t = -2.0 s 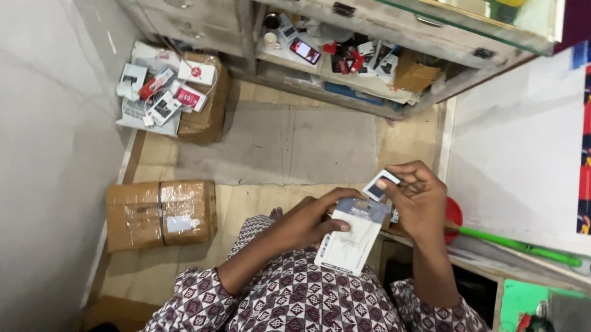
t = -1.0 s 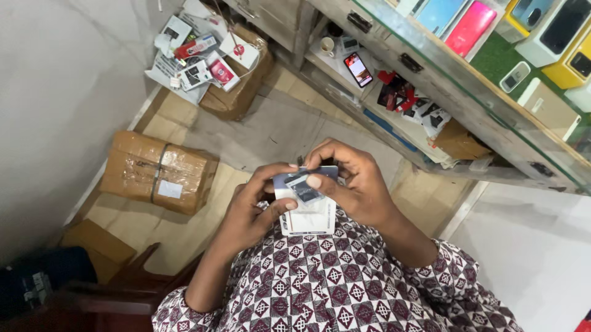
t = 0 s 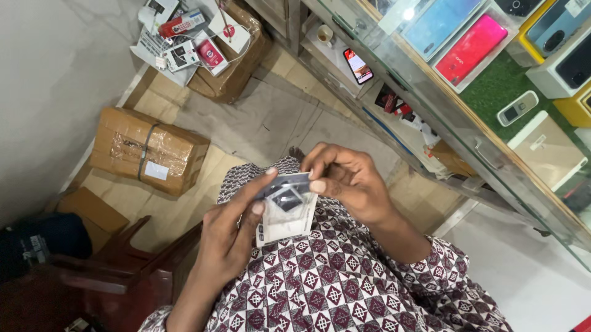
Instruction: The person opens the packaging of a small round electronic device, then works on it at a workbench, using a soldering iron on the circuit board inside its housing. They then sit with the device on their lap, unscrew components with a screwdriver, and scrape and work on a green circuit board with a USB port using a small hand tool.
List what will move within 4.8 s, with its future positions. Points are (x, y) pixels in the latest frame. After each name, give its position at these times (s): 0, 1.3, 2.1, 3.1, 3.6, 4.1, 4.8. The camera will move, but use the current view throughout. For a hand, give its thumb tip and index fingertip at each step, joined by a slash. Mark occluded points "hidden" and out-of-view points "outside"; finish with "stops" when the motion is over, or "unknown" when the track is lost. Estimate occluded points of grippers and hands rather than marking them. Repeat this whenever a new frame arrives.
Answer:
small dark phone battery: (286, 197) (207, 252) (115, 291) (114, 310) (177, 287) (234, 265) (235, 261)
white and blue blister package: (285, 208) (204, 258) (118, 304) (115, 324) (176, 301) (233, 283) (235, 271)
left hand: (262, 207)/(270, 175) (188, 247)/(189, 240) (107, 286)/(107, 262) (98, 299)/(104, 279) (163, 268)/(176, 257) (217, 254)/(226, 249) (194, 250)/(222, 242)
right hand: (316, 186)/(316, 178) (217, 245)/(225, 226) (111, 285)/(122, 269) (111, 307)/(116, 292) (165, 291)/(183, 275) (239, 269)/(244, 250) (236, 244)/(227, 216)

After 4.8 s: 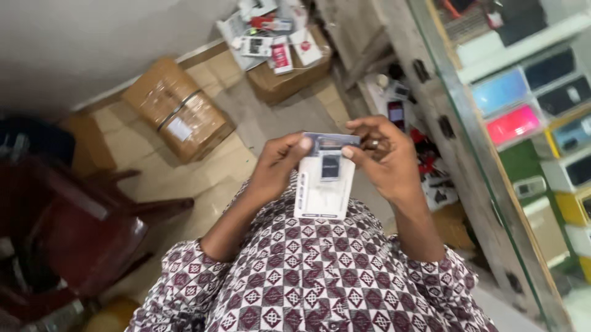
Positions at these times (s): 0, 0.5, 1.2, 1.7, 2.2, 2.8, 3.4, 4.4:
small dark phone battery: (331, 167) (257, 173) (129, 228) (61, 253) (52, 257) (84, 242) (179, 204) (316, 152)
white and blue blister package: (326, 176) (256, 184) (132, 231) (63, 258) (55, 264) (85, 248) (179, 209) (312, 157)
left hand: (307, 142)/(321, 151) (228, 160)/(252, 159) (103, 214)/(135, 205) (52, 250)/(62, 229) (34, 263)/(38, 243) (66, 237)/(72, 231) (139, 191)/(172, 199) (299, 135)/(315, 142)
right hand: (341, 152)/(348, 125) (265, 154)/(265, 141) (110, 208)/(107, 198) (42, 241)/(42, 226) (46, 239)/(54, 235) (74, 224)/(74, 212) (177, 179)/(173, 157) (318, 139)/(319, 129)

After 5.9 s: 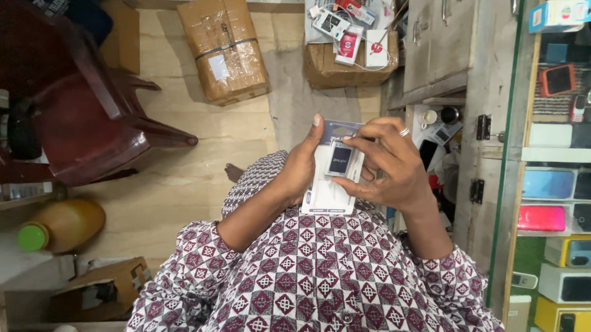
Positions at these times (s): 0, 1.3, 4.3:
small dark phone battery: (340, 160) (373, 163) hidden
white and blue blister package: (333, 169) (368, 144) hidden
left hand: (315, 119)/(355, 141) (367, 131)/(387, 113) outside
right hand: (335, 176)/(350, 141) (382, 158)/(432, 117) outside

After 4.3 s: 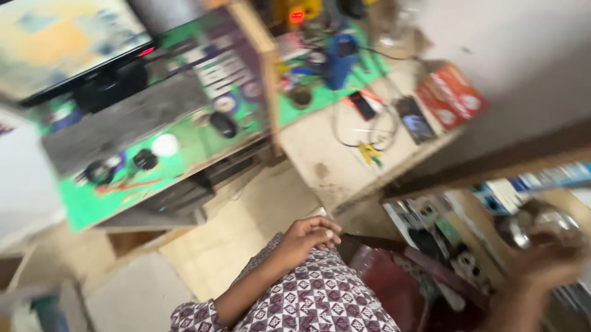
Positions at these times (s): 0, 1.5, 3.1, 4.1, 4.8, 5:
round black device with green circuit board: (99, 172) (99, 172) (99, 172) (89, 177) (85, 186) (182, 222)
left hand: (329, 233)/(337, 231) (231, 253)/(203, 254) unknown
right hand: (541, 228)/(533, 222) (209, 276)/(178, 252) (249, 224)/(241, 220) (64, 209)/(50, 168) (80, 216)/(63, 192) (180, 246)/(153, 226)

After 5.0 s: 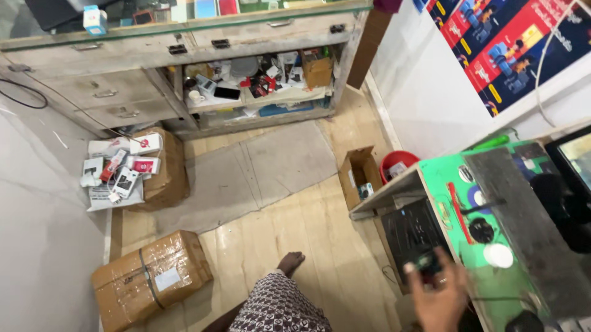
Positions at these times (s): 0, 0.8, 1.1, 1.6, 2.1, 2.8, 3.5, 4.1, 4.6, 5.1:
round black device with green circuit board: (428, 267) outside outside hidden hidden outside stops
left hand: (323, 242)/(317, 244) (297, 284)/(294, 283) (298, 288)/(296, 285) (281, 302)/(284, 295) (279, 310)/(283, 300) outside outside outside outside outside
right hand: (410, 266)/(439, 250) outside/(409, 321) (403, 328)/(410, 320) (365, 327)/(369, 329) outside outside outside unknown

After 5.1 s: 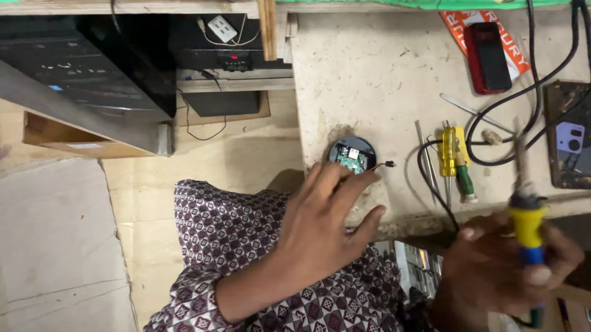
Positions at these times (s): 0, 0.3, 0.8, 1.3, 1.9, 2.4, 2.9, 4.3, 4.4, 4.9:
round black device with green circuit board: (352, 159) (356, 156) (352, 157) (349, 161) (350, 164) (356, 173) stops
yellow and blue soldering iron: (527, 221) (497, 229) (503, 230) (475, 222) (453, 243) (436, 252) (418, 244) (406, 227) stops
left hand: (381, 210)/(375, 180) (361, 186)/(384, 156) (355, 198)/(382, 170) (368, 201)/(362, 189) (354, 195)/(352, 180) (355, 201)/(358, 191) (359, 207)/(359, 196) (360, 208)/(362, 194) stops
right hand: (538, 263)/(543, 231) (521, 257)/(513, 237) (517, 258)/(514, 237) (468, 216)/(469, 219) (473, 241)/(431, 245) (442, 243)/(437, 274) (432, 242)/(430, 236) (404, 229)/(417, 225) (404, 228)/(417, 225) (411, 225)/(422, 224)

